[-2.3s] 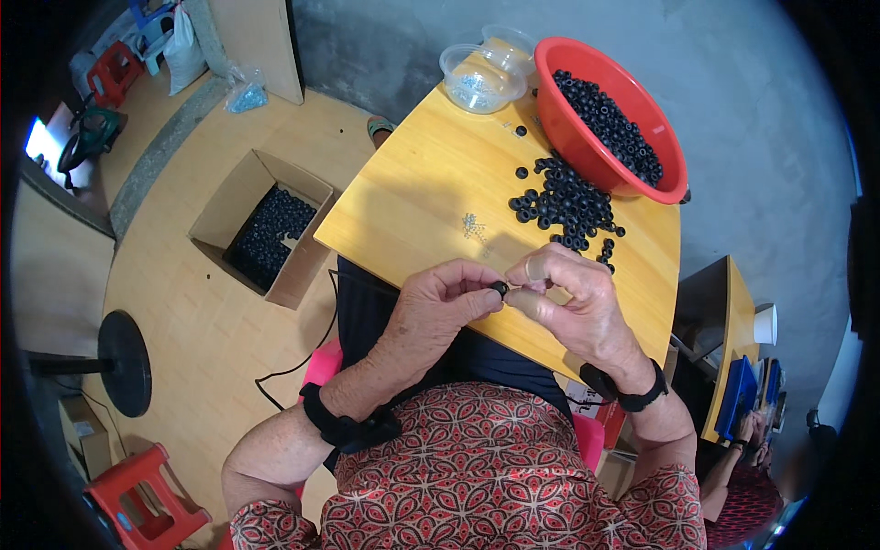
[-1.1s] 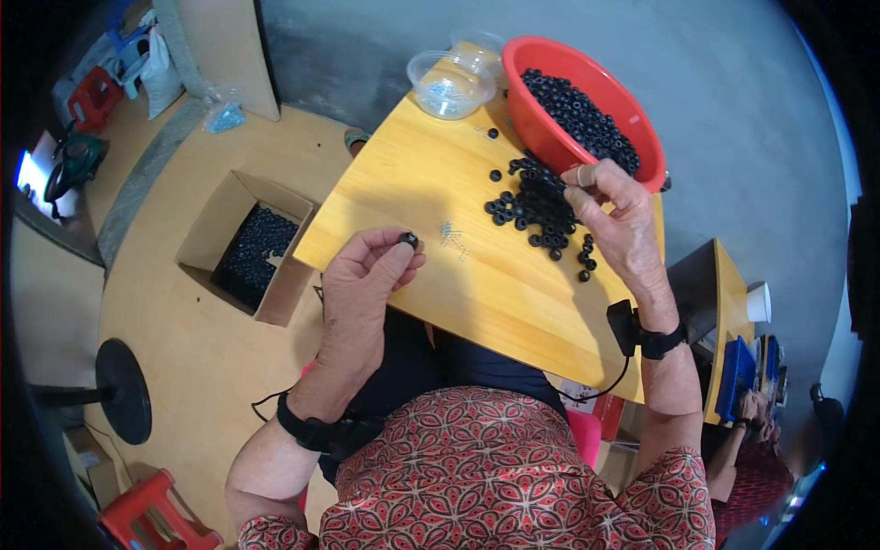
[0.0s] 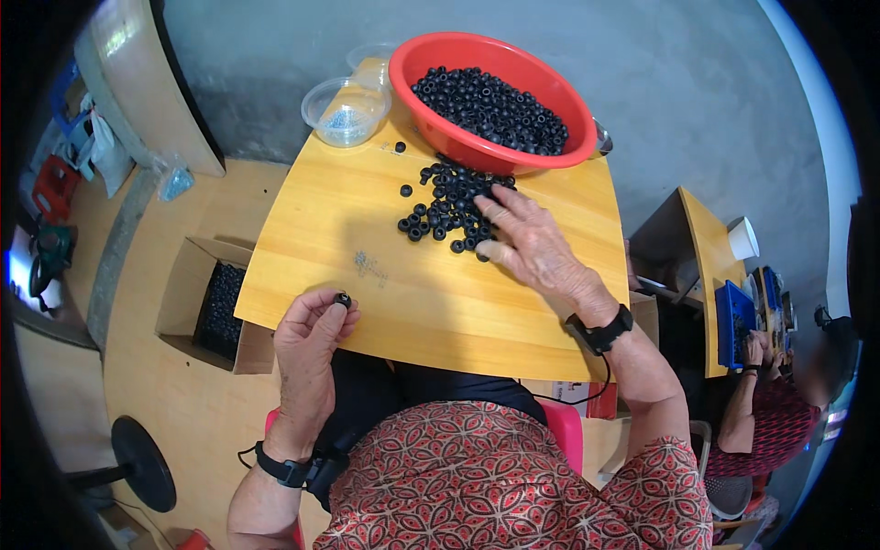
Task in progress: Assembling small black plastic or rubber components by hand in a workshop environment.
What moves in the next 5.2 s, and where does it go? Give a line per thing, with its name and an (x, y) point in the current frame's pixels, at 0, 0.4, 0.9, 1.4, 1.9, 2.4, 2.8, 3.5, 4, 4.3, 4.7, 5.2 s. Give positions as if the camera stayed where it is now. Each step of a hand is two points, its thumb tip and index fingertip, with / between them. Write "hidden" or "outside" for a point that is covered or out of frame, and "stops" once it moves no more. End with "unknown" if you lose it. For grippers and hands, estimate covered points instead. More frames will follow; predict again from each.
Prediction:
small black plastic wheel: (342, 300) (347, 300) (346, 301) (372, 307) (374, 303) (369, 303) (369, 304) (385, 310) (389, 312) (388, 314) (398, 315) (395, 311)
small black plastic cap: hidden hidden hidden (441, 251) (388, 306) (383, 311) (385, 311) (399, 300) (393, 311) (397, 312) (403, 314) hidden
left hand: (338, 306)/(338, 291) (342, 305)/(343, 293) (342, 305)/(343, 291) (362, 313)/(365, 299) (364, 312)/(369, 296) (370, 315)/(366, 296) (373, 318)/(364, 295) (387, 324)/(384, 301) (393, 327)/(389, 303) (395, 328)/(394, 305) (400, 328)/(401, 306) (389, 316)/(399, 304)
right hand: (488, 246)/(490, 202) (486, 285)/(483, 234) (489, 229)/(488, 218) (456, 260)/(456, 250) (405, 315)/(398, 301) (398, 320)/(393, 307) (397, 325)/(394, 309) (414, 306)/(410, 295) (415, 316)/(400, 303) (410, 316)/(397, 306) (419, 318)/(400, 309) (411, 329)/(397, 305)

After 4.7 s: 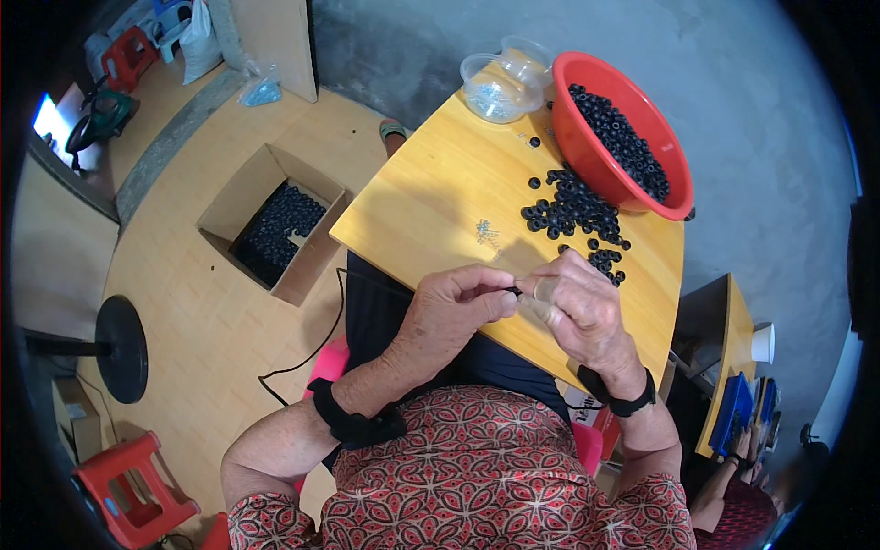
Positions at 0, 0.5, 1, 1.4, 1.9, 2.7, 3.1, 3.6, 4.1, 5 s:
small black plastic wheel: (513, 290) (514, 286) (515, 282) (514, 288) (508, 287) (512, 292) (515, 289) (513, 299) (509, 303) (298, 152)
left hand: (507, 303)/(511, 284) (508, 289)/(515, 281) (506, 288)/(512, 280) (507, 296)/(511, 283) (502, 292)/(507, 283) (509, 297)/(515, 292) (510, 296)/(513, 293) (510, 307)/(514, 303) (506, 310)/(511, 306) (304, 168)/(280, 143)
right hand: (535, 300)/(525, 286) (522, 308)/(523, 280) (515, 308)/(522, 274) (516, 312)/(523, 288) (508, 309)/(516, 290) (516, 316)/(524, 294) (517, 318)/(531, 293) (518, 318)/(535, 301) (508, 322)/(531, 317) (561, 283)/(572, 259)

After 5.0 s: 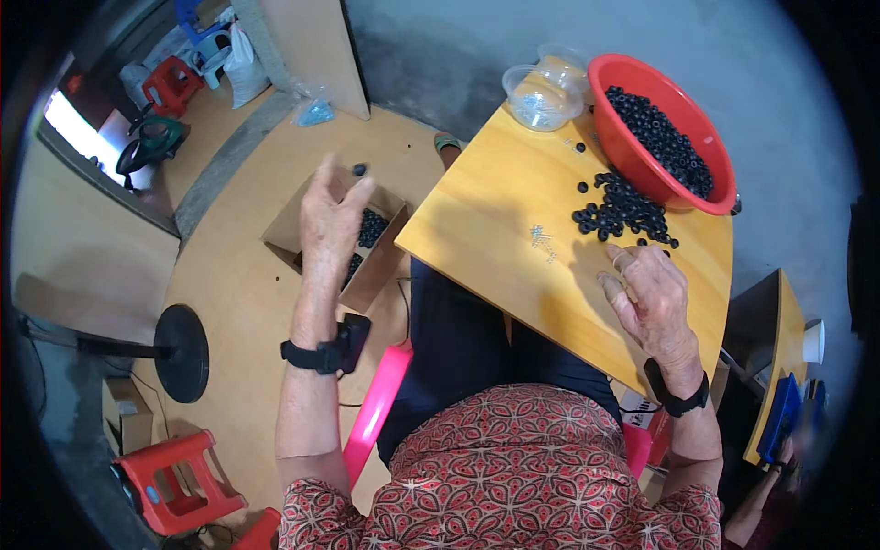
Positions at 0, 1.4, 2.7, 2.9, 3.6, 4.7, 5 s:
small black plastic wheel: hidden (573, 291) (542, 252) (530, 242) (538, 248) (560, 265) (550, 267)
tiny metal pin: hidden hidden hidden hidden (572, 248) (571, 267) hidden
left hand: (367, 184)/(342, 162) (565, 295)/(571, 287) (537, 257)/(543, 248) (525, 244)/(530, 234) (534, 252)/(535, 241) (555, 273)/(559, 257) (549, 274)/(552, 260)
right hand: (609, 282)/(617, 258) (582, 311)/(585, 285) (611, 276)/(612, 264) (605, 265)/(606, 255) (578, 259)/(579, 253) (580, 275)/(581, 263) (575, 292)/(574, 274)

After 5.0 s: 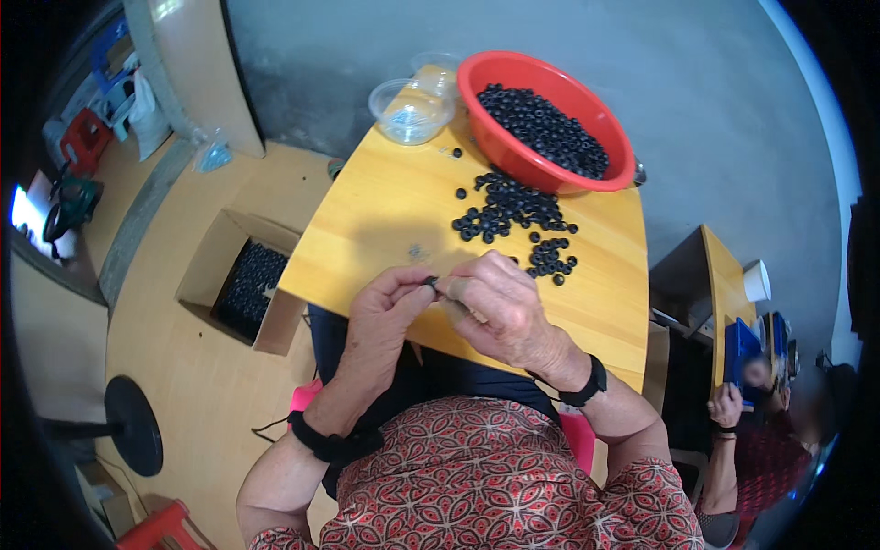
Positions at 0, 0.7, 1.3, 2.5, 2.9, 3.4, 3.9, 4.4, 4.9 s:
small black plastic wheel: (430, 283) (420, 281) (422, 282) (439, 284) (448, 288) (454, 291) (454, 298) (459, 304) (461, 301)
small black plastic cap: hidden hidden hidden hidden (472, 282) (465, 286) (460, 295) (466, 301) hidden
left hand: (430, 291)/(432, 275) (417, 285)/(417, 272) (417, 287)/(420, 275) (432, 291)/(437, 278) (441, 295)/(445, 278) (450, 300)/(453, 279) (449, 303)/(453, 287) (455, 311)/(462, 294) (459, 308)/(465, 294)
right hand: (461, 304)/(452, 287) (486, 279)/(498, 227) (546, 228)/(545, 222) (472, 302)/(466, 291) (477, 291)/(473, 279) (471, 296)/(468, 281) (465, 312)/(462, 289) (467, 320)/(468, 294) (466, 321)/(468, 294)

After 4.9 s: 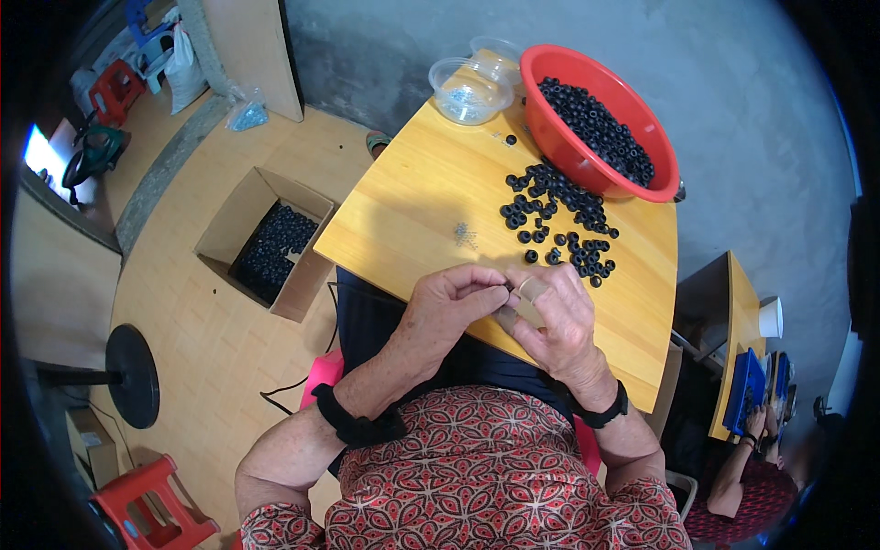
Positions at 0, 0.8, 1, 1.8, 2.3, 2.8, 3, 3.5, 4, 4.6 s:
small black plastic wheel: (506, 287) (506, 290) (505, 292) (502, 294) (315, 171) hidden hidden hidden hidden hidden
small black plastic wheel: (531, 256) (531, 256) (531, 256) (531, 256) (531, 256) (531, 256) (531, 256) (529, 259) (507, 275) (502, 271)
left hand: (503, 294)/(510, 281) (503, 297)/(511, 291) (502, 301)/(508, 295) (500, 304)/(508, 293) (326, 179)/(318, 163) (414, 194)/(425, 176) (462, 216)/(470, 203) (484, 269)/(489, 257) (498, 283)/(499, 270) (496, 278)/(499, 262)
right hand: (507, 309)/(516, 281) (513, 311)/(520, 288) (512, 312)/(516, 290) (504, 312)/(515, 302) (544, 271)/(549, 247) (581, 248)/(583, 238) (562, 255)/(564, 247) (534, 269)/(532, 256) (515, 287)/(520, 270) (512, 288)/(511, 268)

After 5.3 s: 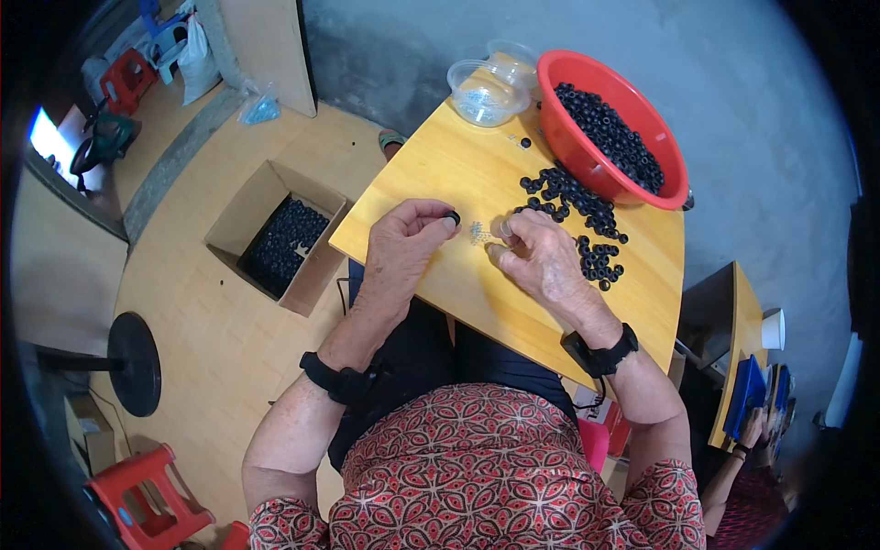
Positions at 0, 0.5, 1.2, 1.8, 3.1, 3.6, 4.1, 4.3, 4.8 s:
small black plastic wheel: (452, 217) (459, 222) (459, 222) (462, 225) (494, 257) (485, 250) (481, 245) (483, 247) (499, 247)
left hand: (451, 221)/(450, 207) (459, 229)/(458, 218) (459, 229)/(458, 218) (466, 230)/(464, 220) (492, 264)/(493, 248) (475, 252)/(480, 241) (473, 249)/(477, 237) (476, 251)/(480, 239) (495, 254)/(494, 237)
right hand: (505, 250)/(509, 240) (500, 251)/(504, 242) (501, 247)/(502, 240) (513, 244)/(516, 238) (512, 283)/(512, 259) (604, 230)/(596, 224) (570, 214)/(567, 203) (565, 212)/(566, 203) (534, 272)/(538, 262)

